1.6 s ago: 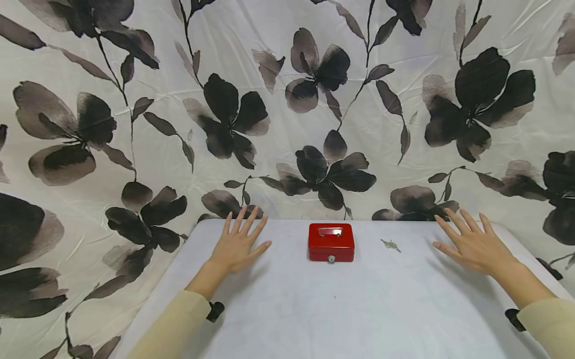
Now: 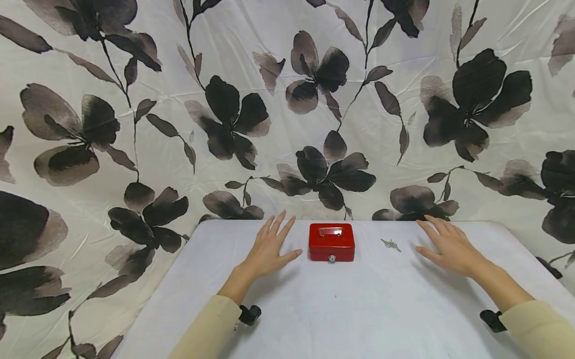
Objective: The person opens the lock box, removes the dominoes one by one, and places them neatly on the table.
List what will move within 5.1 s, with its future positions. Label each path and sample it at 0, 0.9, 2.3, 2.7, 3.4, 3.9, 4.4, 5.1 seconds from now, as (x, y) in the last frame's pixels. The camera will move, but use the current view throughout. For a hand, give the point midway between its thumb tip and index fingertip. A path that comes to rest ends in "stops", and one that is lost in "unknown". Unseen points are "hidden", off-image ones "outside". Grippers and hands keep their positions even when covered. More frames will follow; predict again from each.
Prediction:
left hand: (290, 232) (293, 236) (301, 241) (304, 241) (307, 241) stops
right hand: (406, 234) (397, 235) (383, 241) (382, 242) stops

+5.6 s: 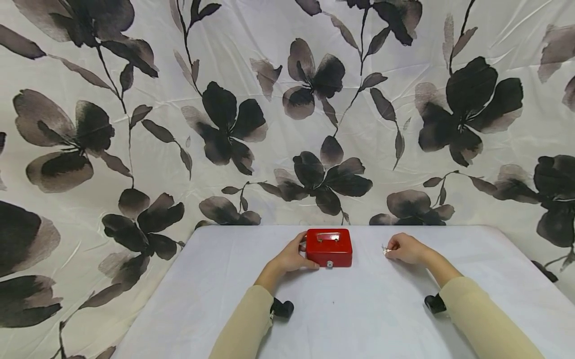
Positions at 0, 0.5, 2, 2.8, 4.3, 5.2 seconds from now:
small silver keys on a ring: (385, 250) (382, 252) (384, 251) (378, 252) (365, 256) (353, 257)
right hand: (378, 252) (377, 252) (375, 252) (370, 254) (357, 258) (345, 260)

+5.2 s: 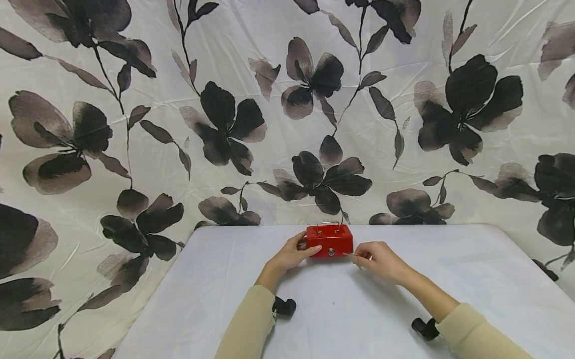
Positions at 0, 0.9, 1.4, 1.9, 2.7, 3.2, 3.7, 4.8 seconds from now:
small silver keys on a ring: (353, 257) (339, 256) (337, 255) (335, 255) (332, 255) stops
right hand: (344, 259) (334, 260) (332, 259) (331, 260) (326, 261) stops

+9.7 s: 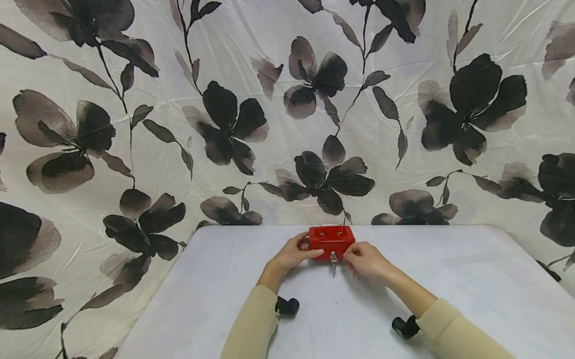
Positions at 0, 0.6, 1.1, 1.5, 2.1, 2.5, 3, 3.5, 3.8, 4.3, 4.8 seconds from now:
right hand: (335, 256) (343, 246) (341, 245) (340, 246) (338, 245) (338, 243) stops

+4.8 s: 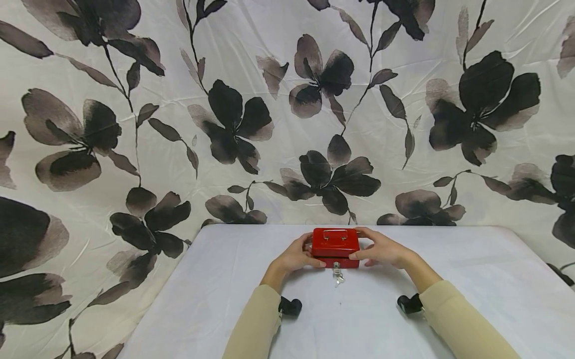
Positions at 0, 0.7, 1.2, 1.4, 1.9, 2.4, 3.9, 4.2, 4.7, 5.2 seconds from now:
right hand: (341, 240) (343, 237) (342, 235) (342, 234) (343, 229) (342, 223) (342, 213) stops

